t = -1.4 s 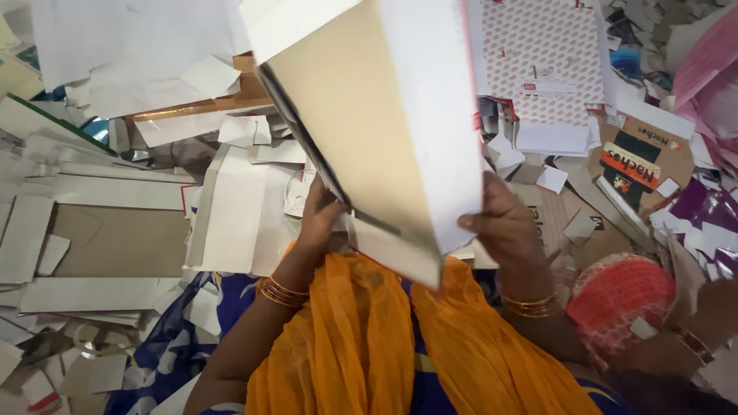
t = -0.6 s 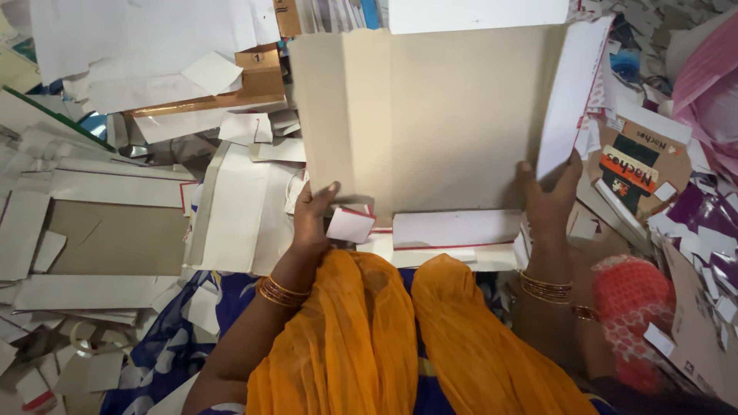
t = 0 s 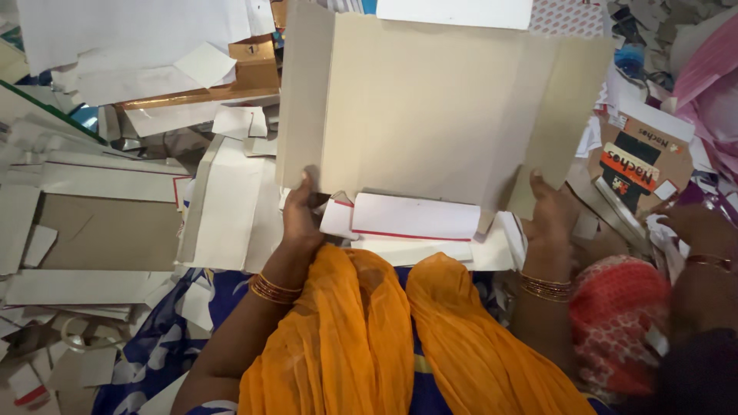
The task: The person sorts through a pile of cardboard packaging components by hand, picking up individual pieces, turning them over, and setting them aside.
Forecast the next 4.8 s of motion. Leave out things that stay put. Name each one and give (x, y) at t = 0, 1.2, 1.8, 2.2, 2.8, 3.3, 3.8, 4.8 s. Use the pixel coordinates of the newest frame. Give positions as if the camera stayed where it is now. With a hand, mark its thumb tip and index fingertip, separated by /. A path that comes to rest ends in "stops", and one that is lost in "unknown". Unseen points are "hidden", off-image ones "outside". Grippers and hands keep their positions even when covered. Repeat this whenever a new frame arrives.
red and white Spictex carton: (432, 115) (473, 129) (493, 98) (507, 126) (428, 155) (432, 148) (445, 108) (463, 169)
left hand: (304, 175)/(319, 175) (412, 228)/(432, 180) (359, 146)/(377, 125) (266, 123)/(267, 115) (248, 146)/(250, 139) (245, 139)/(262, 114) (348, 156)/(340, 120) (334, 194)/(333, 151)
right hand: (535, 169)/(539, 160) (541, 173)/(536, 170) (555, 176)/(545, 159) (589, 164)/(576, 140) (565, 178)/(559, 157) (546, 184)/(563, 165) (510, 190)/(508, 178) (563, 204)/(580, 181)

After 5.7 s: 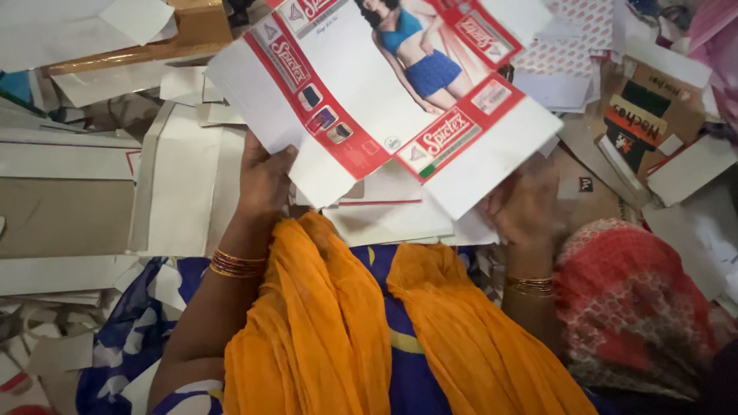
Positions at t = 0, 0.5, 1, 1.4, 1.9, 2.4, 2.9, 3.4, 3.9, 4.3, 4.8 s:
red and white Spictex carton: (386, 75) (470, 36) outside (551, 26) (535, 52) stops
red and white Spictex carton: (375, 190) (375, 190) (375, 190) (375, 190) (365, 118) (334, 117) (414, 64) (321, 91) (185, 153) (230, 120) (347, 104)
left hand: (292, 149)/(281, 114) (302, 159)/(285, 117) (300, 160)/(298, 126) (304, 161)/(304, 132) (317, 165)/(318, 136) (316, 161)/(317, 134) (291, 150)/(286, 130) (307, 160)/(297, 124) (288, 159)/(288, 132) (291, 155)/(299, 155) (312, 176)/(316, 161)
right hand: (540, 157)/(498, 144) (535, 144)/(548, 121) (554, 67)/(568, 63) (537, 90)/(536, 93) (412, 137)/(442, 105) (432, 144)/(433, 140) (521, 140)/(551, 140) (504, 138)/(505, 128) (498, 134)/(486, 151) (523, 129)/(544, 94) (325, 245)/(311, 207)

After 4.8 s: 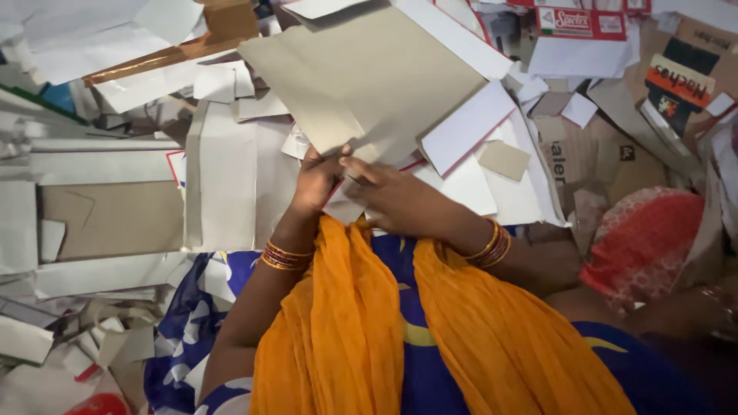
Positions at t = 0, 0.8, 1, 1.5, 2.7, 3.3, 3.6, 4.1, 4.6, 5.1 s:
red and white Spictex carton: (381, 81) (391, 87) (379, 72) (361, 80) (491, 45) (387, 109) (415, 114) (440, 105) (436, 90) (440, 76)
left hand: (344, 158)/(346, 143) (315, 138)/(321, 115) (302, 157)/(328, 127) (335, 137)/(342, 143) (291, 132)/(319, 105) (300, 141)/(298, 106) (298, 145)/(283, 97) (280, 149)/(280, 143) (251, 131)/(246, 114) (223, 128)/(225, 96)
right hand: (363, 227)/(346, 190) (439, 180)/(427, 158) (413, 164)/(378, 143) (398, 179)/(401, 168) (563, 114)/(568, 86) (514, 157)/(488, 140) (490, 213)/(466, 186) (582, 85)/(570, 82) (580, 113)/(575, 81) (589, 106)/(602, 91)

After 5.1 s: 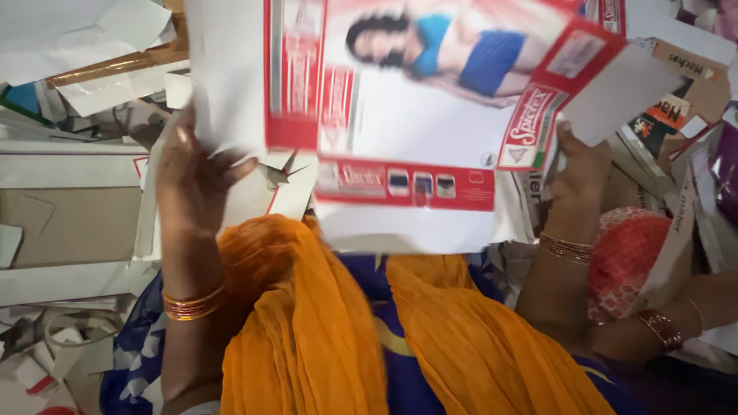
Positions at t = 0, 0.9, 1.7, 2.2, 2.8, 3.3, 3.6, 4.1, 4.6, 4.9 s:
red and white Spictex carton: (421, 92) (374, 50) (392, 104) (408, 111) (361, 67) (410, 11) outside outside outside outside
left hand: (202, 137)/(204, 105) (292, 144)/(261, 109) (250, 192)/(244, 154) (273, 185)/(269, 151) (255, 159)/(235, 126) (299, 159)/(299, 132) (318, 165)/(321, 150) (310, 166)/(314, 152) (310, 167)/(315, 154) (314, 168)/(321, 155)
right hand: (561, 122)/(573, 108) (460, 146)/(466, 123) (531, 145)/(528, 126) (536, 128)/(516, 117) (582, 144)/(501, 110) (532, 121)/(537, 95) (581, 9)/(578, 1) (549, 32)/(572, 45) (550, 34)/(556, 53) (463, 38)/(484, 33)

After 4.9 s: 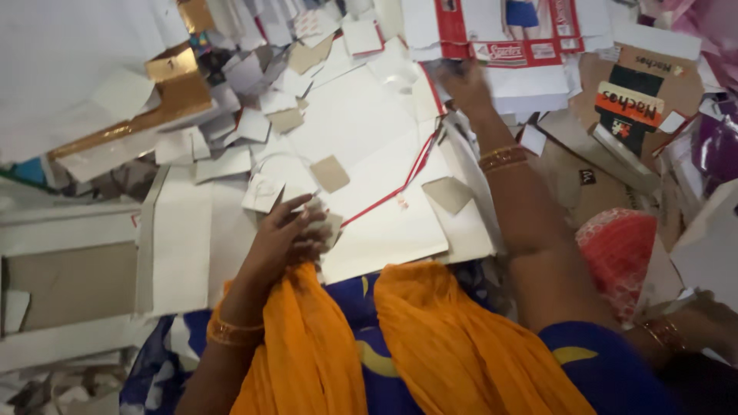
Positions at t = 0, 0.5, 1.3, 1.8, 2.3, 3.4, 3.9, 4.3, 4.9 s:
white carton with red edges: (357, 138) (343, 149) (429, 135) (298, 215) (305, 198) (297, 198) (295, 198) (299, 192) (288, 194)
stack of white and grey cartons: (69, 286) (69, 286) (69, 286) (69, 286) (77, 298) (28, 310) (30, 303) (14, 281) outside
left hand: (305, 211)/(312, 198) (315, 217)/(312, 197) (338, 247)/(332, 218) (72, 314)/(68, 294) (61, 342)/(31, 405) (13, 343)/outside (35, 345)/outside (39, 306)/(55, 298) outside
right hand: (441, 76)/(462, 69) (421, 134)/(425, 105) (560, 163)/(624, 123) (407, 220)/(420, 201) (412, 218)/(425, 196) (402, 212)/(419, 189) (403, 215)/(420, 194) (405, 211)/(420, 192) (391, 215)/(404, 193)

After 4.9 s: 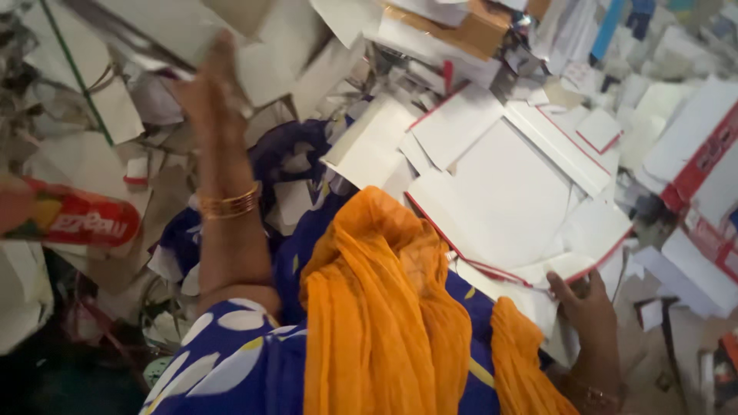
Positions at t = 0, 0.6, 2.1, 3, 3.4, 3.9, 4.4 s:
stack of white and grey cartons: (219, 23) (552, 146) (516, 180) stops
stack of purple-edged white cartons: hidden (243, 41) (243, 41) (247, 28) (261, 42) (300, 28) hidden
left hand: (222, 46)/(182, 34) (391, 209)/(433, 170) (497, 16)/outside (289, 79)/(268, 88) (238, 67)/(184, 70) (248, 24)/(248, 35) unknown
right hand: (551, 276)/(569, 270) (588, 284)/(608, 273) (514, 194)/(537, 160) (505, 199)/(525, 166) (507, 206)/(526, 174) (508, 201)/(527, 172) (524, 188)/(544, 162)

